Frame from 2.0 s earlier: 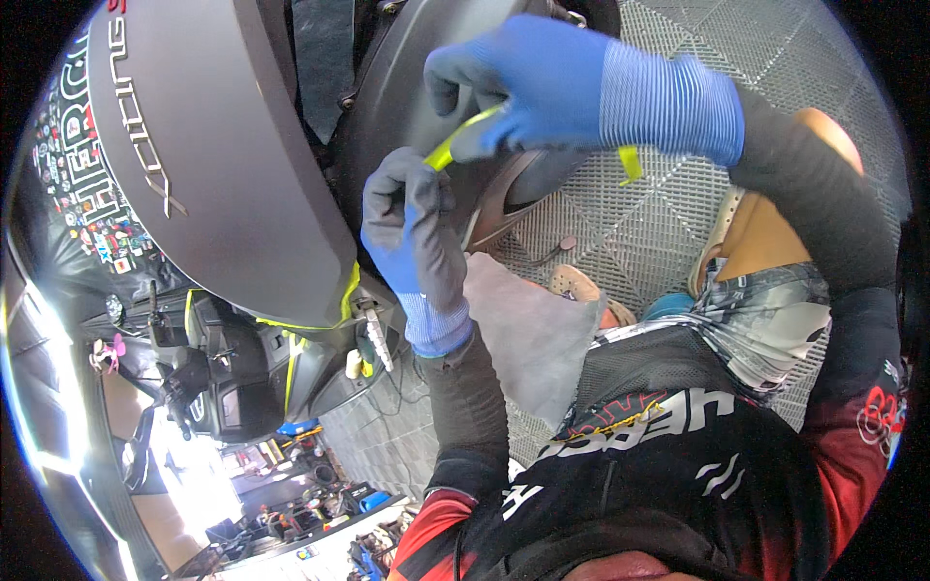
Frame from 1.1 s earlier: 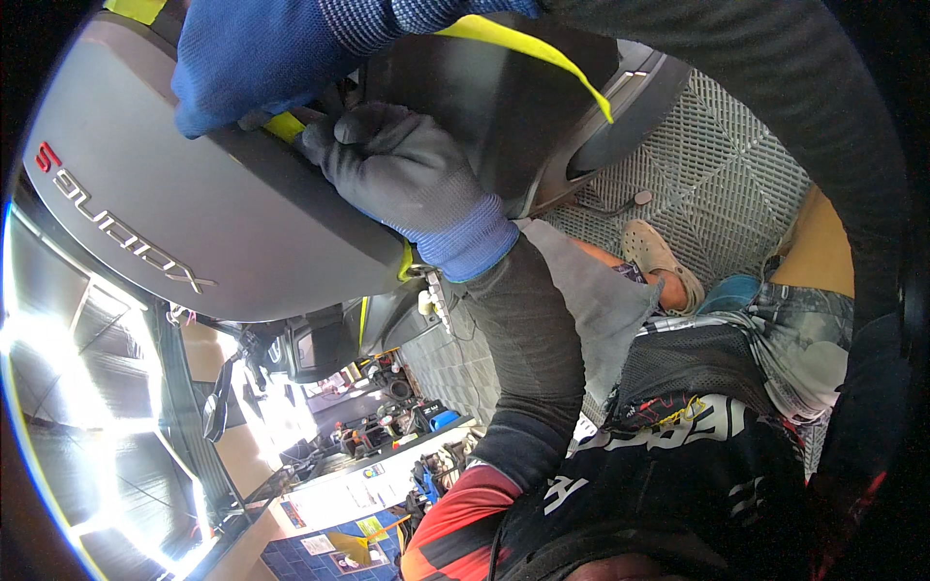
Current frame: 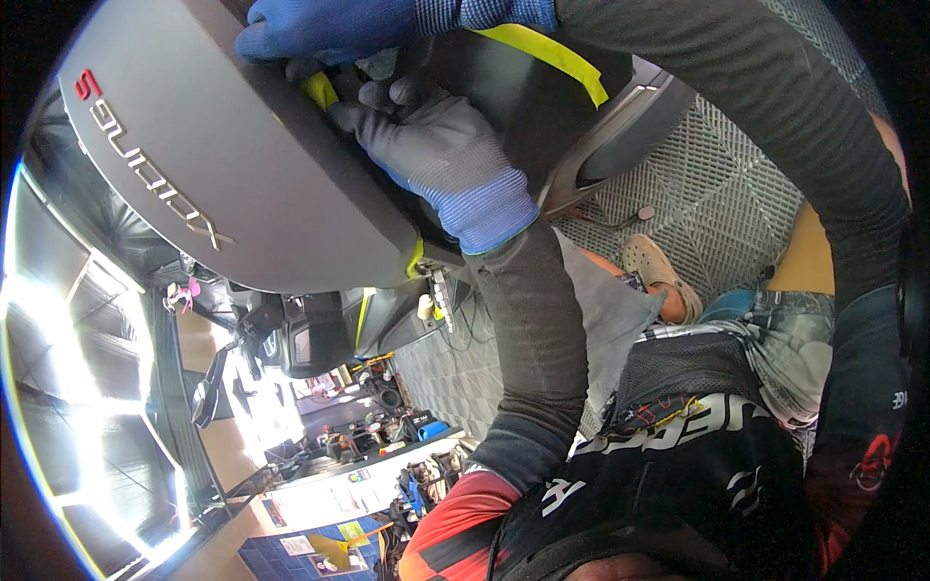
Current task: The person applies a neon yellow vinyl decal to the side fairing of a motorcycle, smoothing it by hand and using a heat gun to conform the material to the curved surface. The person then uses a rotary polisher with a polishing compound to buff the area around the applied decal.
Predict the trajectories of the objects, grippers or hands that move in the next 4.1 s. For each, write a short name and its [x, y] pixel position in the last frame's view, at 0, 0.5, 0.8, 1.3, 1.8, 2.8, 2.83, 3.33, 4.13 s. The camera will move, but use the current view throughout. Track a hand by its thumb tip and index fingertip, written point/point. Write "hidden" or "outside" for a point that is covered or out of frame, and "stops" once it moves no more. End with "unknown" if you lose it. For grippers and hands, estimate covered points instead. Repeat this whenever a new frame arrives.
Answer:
neon yellow tape strip: [321, 90] [295, 47] [290, 39] outside [309, 28] [258, 41] [258, 51] [253, 8] [248, 3]
left hand: [348, 93]/[359, 79] [358, 114]/[353, 99] [342, 89]/[329, 76] [340, 95]/[327, 74] [326, 107]/[325, 90] [319, 98]/[307, 80] [321, 94]/[310, 74] [480, 70]/[366, 12] [483, 56]/[387, 1]
right hand: [308, 34]/[302, 21] [292, 18]/outside [304, 27]/[289, 1] [319, 31]/[295, 29] [316, 4]/outside outside outside outside outside

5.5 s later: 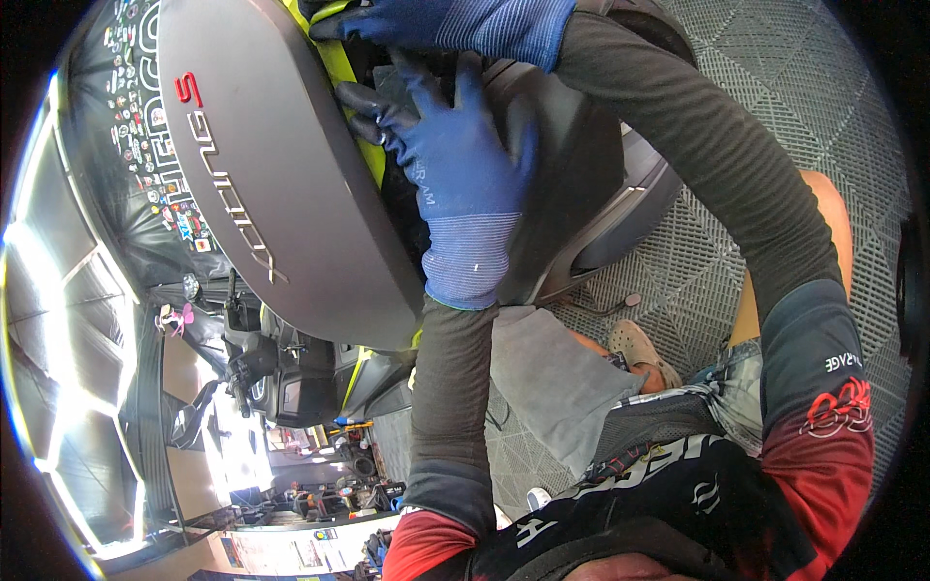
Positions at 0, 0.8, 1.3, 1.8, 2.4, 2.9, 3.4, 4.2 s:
neon yellow tape strip: [337, 64] [337, 64] [338, 68] [355, 113] [351, 109] [345, 90] [344, 87] [352, 65]
left hand: [523, 110]/[469, 62] [527, 106]/[469, 59] [526, 105]/[472, 60] [486, 57]/[436, 28] [496, 65]/[447, 24] [486, 32]/[432, 2] [480, 38]/[431, 8] outside
right hand: [329, 21]/outside [318, 24]/outside [326, 25]/[334, 1] outside outside [336, 0]/outside outside unknown

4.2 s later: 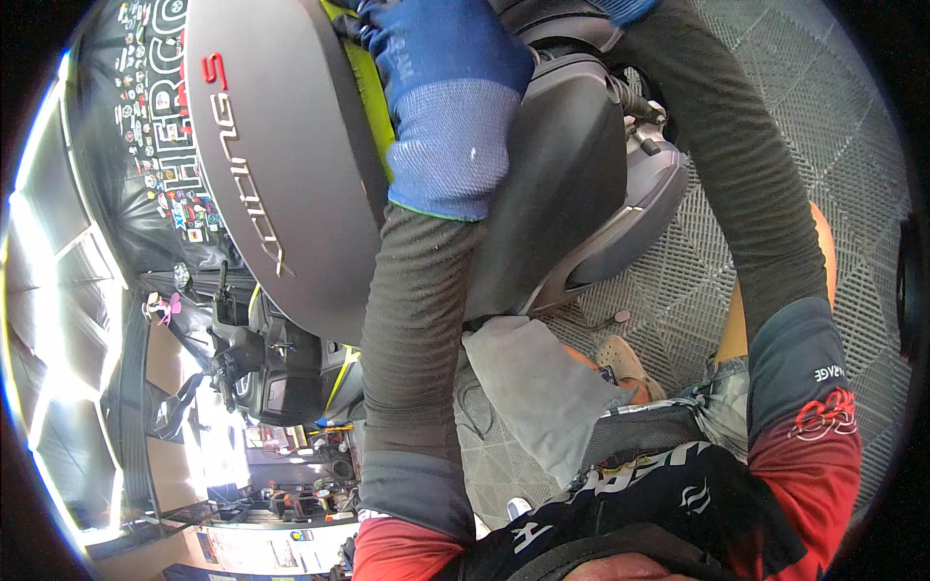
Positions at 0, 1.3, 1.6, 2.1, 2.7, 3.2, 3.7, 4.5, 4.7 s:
neon yellow tape strip: [363, 76] [324, 251] hidden hidden hidden hidden hidden hidden hidden
shorter neon yellow tape strip: hidden [412, 304] [430, 404] [446, 392] [429, 392] [301, 315] [234, 203] [243, 188] [249, 185]
left hand: [484, 6]/outside [520, 371]/[497, 333] [442, 408]/[410, 380] [444, 409]/[432, 408] [417, 412]/[407, 407] [308, 353]/[303, 346] [253, 240]/[253, 240] [257, 237]/[255, 242] [248, 245]/[235, 254]

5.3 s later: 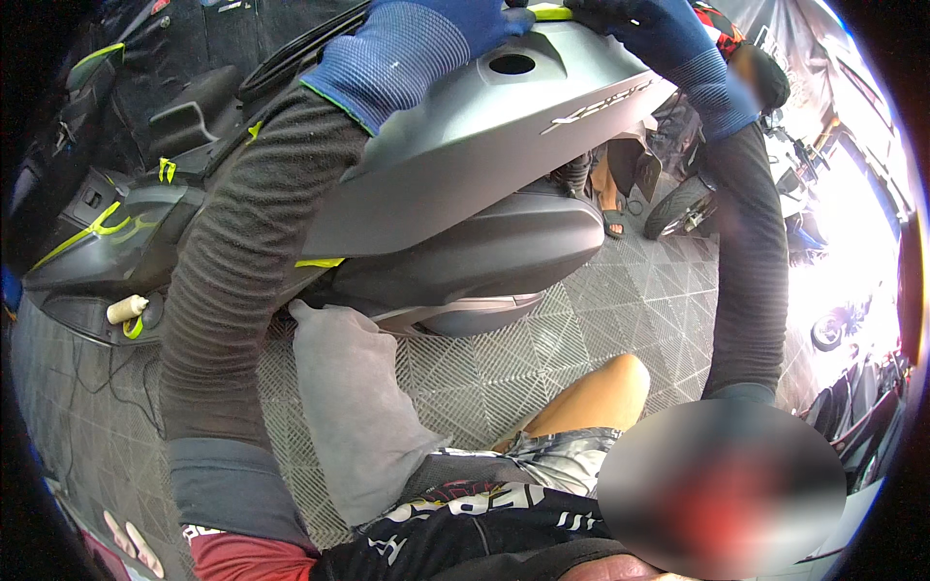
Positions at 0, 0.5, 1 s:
shorter neon yellow tape strip: [549, 15] [514, 16] [560, 11]
left hand: [527, 16]/[520, 3] [440, 32]/[439, 21] [552, 13]/[537, 8]

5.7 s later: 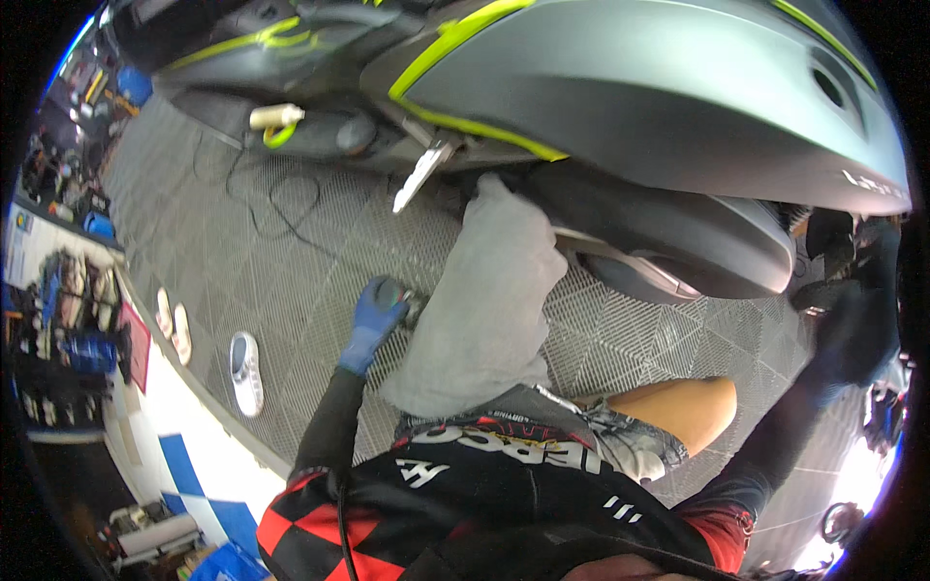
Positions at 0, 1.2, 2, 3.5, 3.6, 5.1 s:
rotary polisher with red backing plate: [403, 305] [212, 225] [764, 389] [656, 357] [652, 360] [671, 325]
green foam polishing pad: hidden hidden [756, 220] [780, 217] [781, 217] [678, 176]
right hand: [862, 256]/[889, 226] [449, 356]/[438, 264] [718, 468]/[736, 357] [620, 485]/[659, 339] [615, 488]/[659, 342] [577, 423]/[603, 334]

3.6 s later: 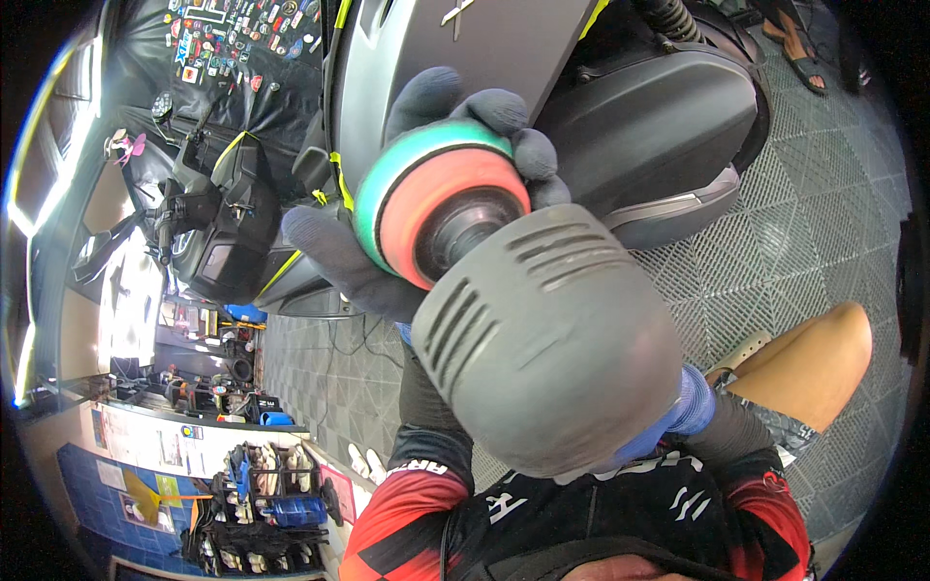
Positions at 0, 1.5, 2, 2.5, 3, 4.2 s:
rotary polisher with red backing plate: [538, 331] [606, 275] [588, 317] [578, 330] [596, 355] [532, 454]
green foam polishing pad: [424, 164] [450, 186] [518, 259] [529, 272] [527, 252] [471, 355]
polishing compound squeeze bottle: [353, 287] [353, 287] [353, 287] [350, 288] [375, 343] [669, 333]
left hand: [287, 238]/[440, 73] [461, 221]/[441, 128] [339, 283]/[341, 270] [371, 265]/[376, 273] [327, 323]/[339, 311] [644, 328]/[669, 287]
right hand: [574, 470]/[545, 310] [564, 411]/[557, 321] [556, 359]/[561, 274] [553, 340]/[571, 256] [568, 371]/[595, 274] [719, 356]/[662, 395]

